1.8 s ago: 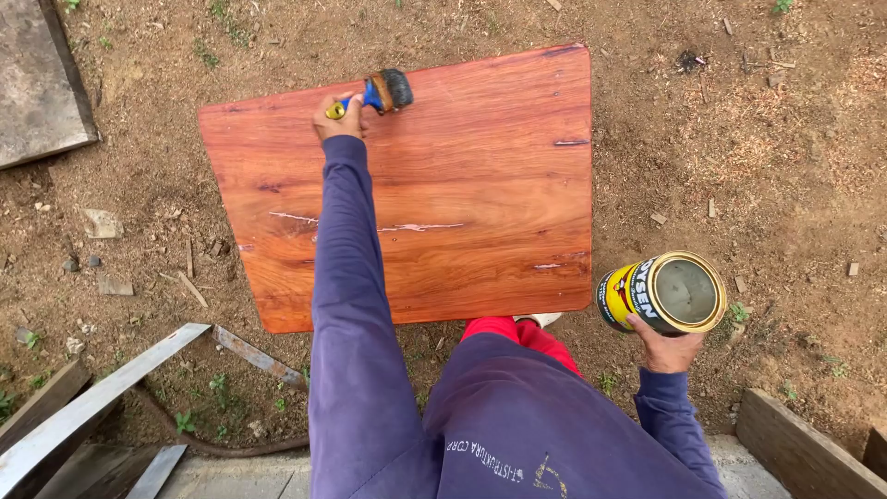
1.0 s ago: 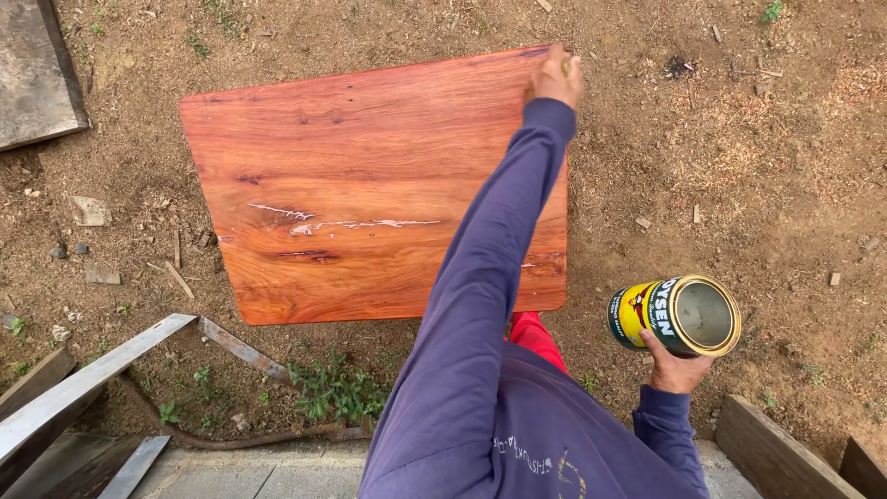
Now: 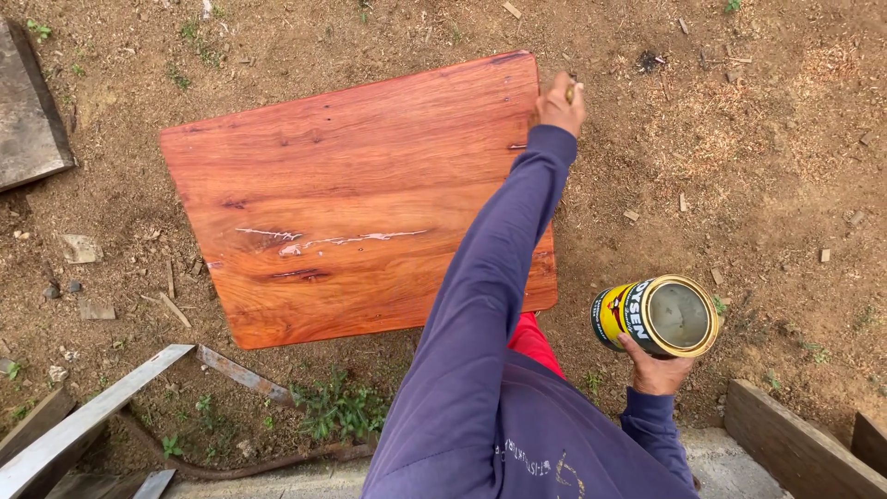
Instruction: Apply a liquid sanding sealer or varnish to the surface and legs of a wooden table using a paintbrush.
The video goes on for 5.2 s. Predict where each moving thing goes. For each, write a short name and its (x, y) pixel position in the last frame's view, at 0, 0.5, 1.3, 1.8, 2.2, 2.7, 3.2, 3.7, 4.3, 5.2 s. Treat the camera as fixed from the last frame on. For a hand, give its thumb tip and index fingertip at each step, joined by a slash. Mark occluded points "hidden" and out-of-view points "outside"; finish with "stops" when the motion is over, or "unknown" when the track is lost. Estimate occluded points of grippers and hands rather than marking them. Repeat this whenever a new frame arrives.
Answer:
paintbrush with blue and yellow handle: (571, 86) (269, 105) (449, 67) (259, 115) (406, 97) (220, 162) (534, 170) (271, 283) (580, 317) (493, 296)
open yellow and green Boysen can: (656, 316) (647, 305) (641, 307) (613, 295) (596, 281) (594, 297) (623, 329) (665, 365) (659, 383) (639, 405)
left hand: (574, 87)/(571, 93) (279, 102)/(272, 104) (435, 55)/(437, 58) (253, 112)/(246, 107) (410, 105)/(405, 102) (215, 154)/(214, 156) (528, 168)/(525, 163) (276, 274)/(271, 274) (587, 322)/(582, 314) (529, 309)/(523, 302)
right hand: (623, 335)/(672, 312) (614, 326)/(656, 300) (609, 328)/(661, 301) (583, 320)/(621, 293) (569, 308)/(602, 279) (567, 324)/(605, 293) (591, 352)/(625, 325) (632, 384)/(689, 358) (632, 408)/(668, 378) (616, 429)/(664, 395)

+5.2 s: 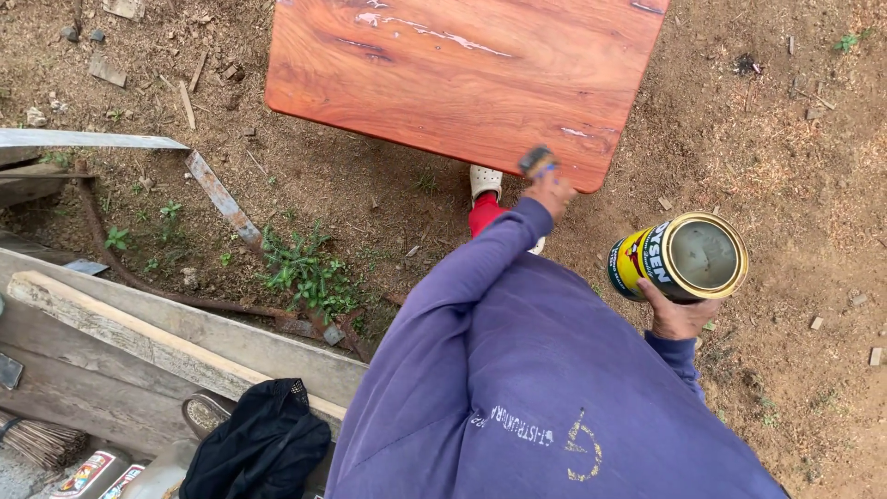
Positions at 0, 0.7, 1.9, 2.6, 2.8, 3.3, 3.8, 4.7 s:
paintbrush with blue and yellow handle: (542, 166) (438, 130) (381, 104) (480, 128) (438, 107) (444, 123) (450, 138) (356, 100)
open yellow and green Boysen can: (678, 259) (627, 200) (475, 210) (477, 238) (472, 236) (456, 202) (477, 248) (627, 260)
left hand: (572, 192)/(568, 184) (433, 129)/(435, 125) (373, 100)/(380, 104) (480, 131)/(480, 131) (436, 99)/(442, 105) (270, 42)/(267, 44) (445, 133)/(450, 135) (379, 105)/(368, 109)
right hand: (643, 278)/(709, 255) (595, 228)/(662, 194) (440, 223)/(510, 212) (440, 244)/(509, 247) (435, 244)/(497, 243) (419, 216)/(485, 211) (435, 254)/(499, 259) (580, 266)/(649, 273)

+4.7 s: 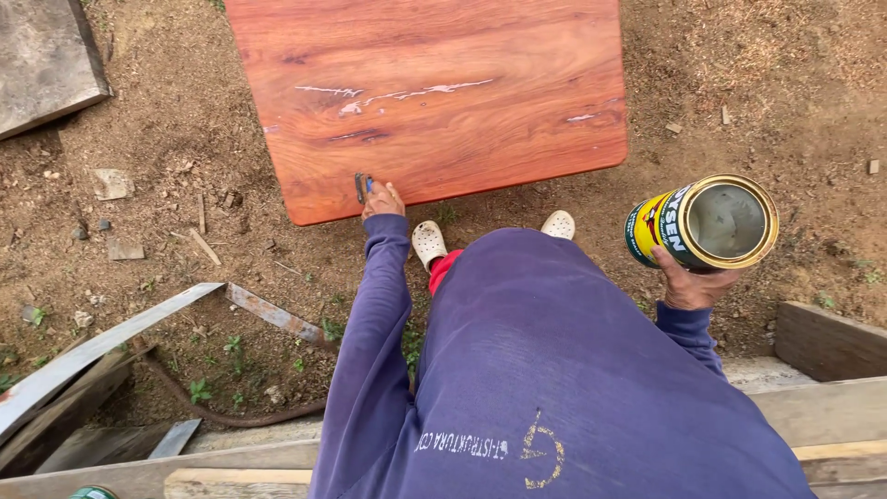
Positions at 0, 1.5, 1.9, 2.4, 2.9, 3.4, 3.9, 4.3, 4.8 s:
paintbrush with blue and yellow handle: (367, 187) (423, 172) (628, 130) (384, 149) (424, 125) (494, 102) (266, 117) (512, 84) (419, 116)
open yellow and green Boysen can: (701, 225) (787, 216) (802, 220) (750, 185) (700, 179) (703, 201) (672, 173) (674, 187) (679, 194)
left hand: (390, 181)/(380, 189) (439, 172)/(432, 171) (634, 134)/(632, 132) (373, 154)/(374, 151) (446, 121)/(447, 135) (488, 100)/(492, 98) (280, 118)/(277, 121) (526, 98)/(523, 94) (403, 110)/(405, 111)
right hand: (657, 249)/(729, 227) (745, 243)/(814, 213) (757, 247)/(829, 219) (706, 214)/(781, 183) (656, 205)/(726, 177) (660, 220)/(753, 211) (629, 200)/(693, 171) (631, 211)/(710, 189) (633, 220)/(707, 194)

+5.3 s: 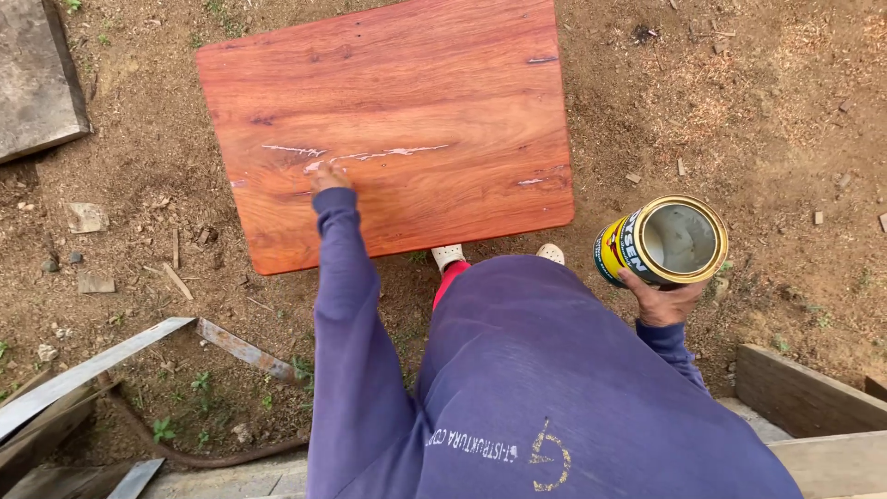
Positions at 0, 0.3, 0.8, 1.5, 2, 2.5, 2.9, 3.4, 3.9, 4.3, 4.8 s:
paintbrush with blue and yellow handle: (333, 165) (489, 167) (481, 200) (527, 212) (446, 229) (287, 240) (483, 213) (336, 217) (331, 220) (462, 236) (287, 231)
open yellow and green Boysen can: (661, 244) (715, 251) (743, 250) (714, 246) (666, 244) (575, 255) (560, 270) (543, 274) (525, 279) (533, 291) (531, 283)
left hand: (336, 163)/(330, 164) (521, 169)/(511, 166) (469, 188)/(461, 189) (556, 216)/(542, 207) (443, 227)/(443, 224) (303, 224)/(298, 232) (489, 214)/(492, 213) (329, 215)/(332, 211) (355, 231)/(354, 225) (464, 227)/(468, 227) (287, 225)/(285, 221)
right hand: (621, 272)/(689, 240) (674, 277)/(748, 248) (706, 279)/(767, 243) (687, 278)/(734, 235) (642, 273)/(697, 231) (554, 284)/(605, 244) (536, 295)/(595, 266) (520, 299)/(579, 268) (503, 309)/(551, 271) (511, 317)/(564, 283) (511, 310)/(564, 273)

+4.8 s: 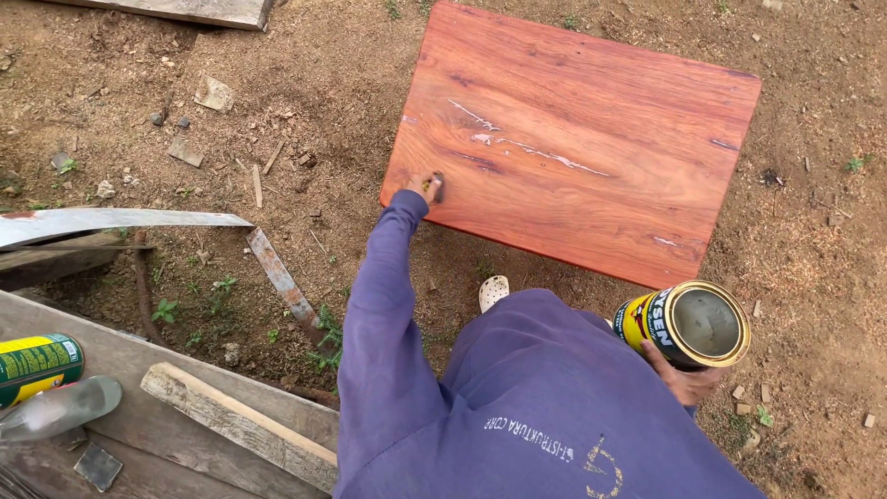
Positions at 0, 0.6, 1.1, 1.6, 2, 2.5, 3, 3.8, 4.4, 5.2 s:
paintbrush with blue and yellow handle: (434, 184) (523, 204) (679, 240) (659, 237) (593, 207) (480, 163) (460, 135) (727, 231) (575, 169) (532, 130)
open yellow and green Boysen can: (682, 324) (720, 314) (802, 317) (824, 304) (813, 288) (744, 272) (750, 278) (834, 336) (767, 303) (781, 293)
left hand: (439, 179)/(436, 176) (553, 226)/(550, 221) (691, 240)/(683, 237) (665, 228)/(657, 232) (596, 201)/(590, 199) (480, 156)/(475, 154) (480, 135)/(474, 142) (742, 233)/(733, 231) (576, 161)/(574, 161) (551, 146)/(548, 142)
right hand: (648, 342)/(722, 329) (685, 331)/(758, 319) (765, 336)/(840, 323) (792, 326)/(866, 302) (779, 308)/(859, 292) (711, 291)/(781, 272) (723, 314)/(805, 300) (799, 352)/(878, 342) (733, 322)/(798, 306) (745, 314)/(817, 300)

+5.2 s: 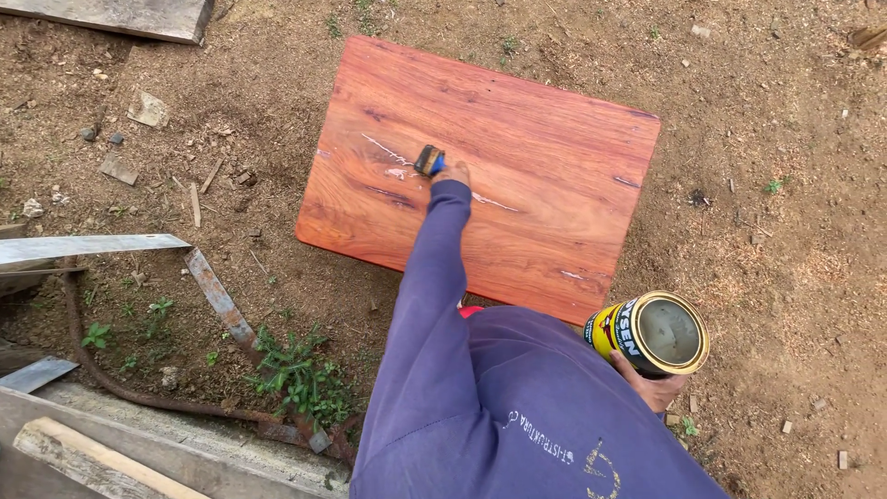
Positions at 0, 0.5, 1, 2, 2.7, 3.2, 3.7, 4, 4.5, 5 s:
paintbrush with blue and yellow handle: (435, 164) (621, 221) (538, 214) (449, 193) (581, 270) (394, 208) (375, 188) (514, 230) (560, 275) (387, 220)
open yellow and green Boysen can: (647, 334) (701, 361) (663, 346) (653, 340) (688, 360) (619, 332) (631, 349) (651, 354) (671, 359) (605, 333)
left hand: (454, 180)/(452, 175) (630, 233)/(627, 230) (540, 207)/(539, 206) (499, 231)/(499, 227) (590, 263)/(590, 264) (387, 199)/(386, 198) (394, 188)/(387, 187) (533, 250)/(530, 244) (560, 267)/(559, 263) (378, 214)/(368, 215)
right hand: (616, 353)/(678, 341) (668, 375)/(732, 364) (632, 363)/(692, 350) (623, 359)/(681, 344) (658, 376)/(722, 362) (593, 353)/(645, 338) (602, 368)/(655, 351) (622, 374)/(677, 357) (641, 378)/(698, 360) (577, 353)/(627, 332)

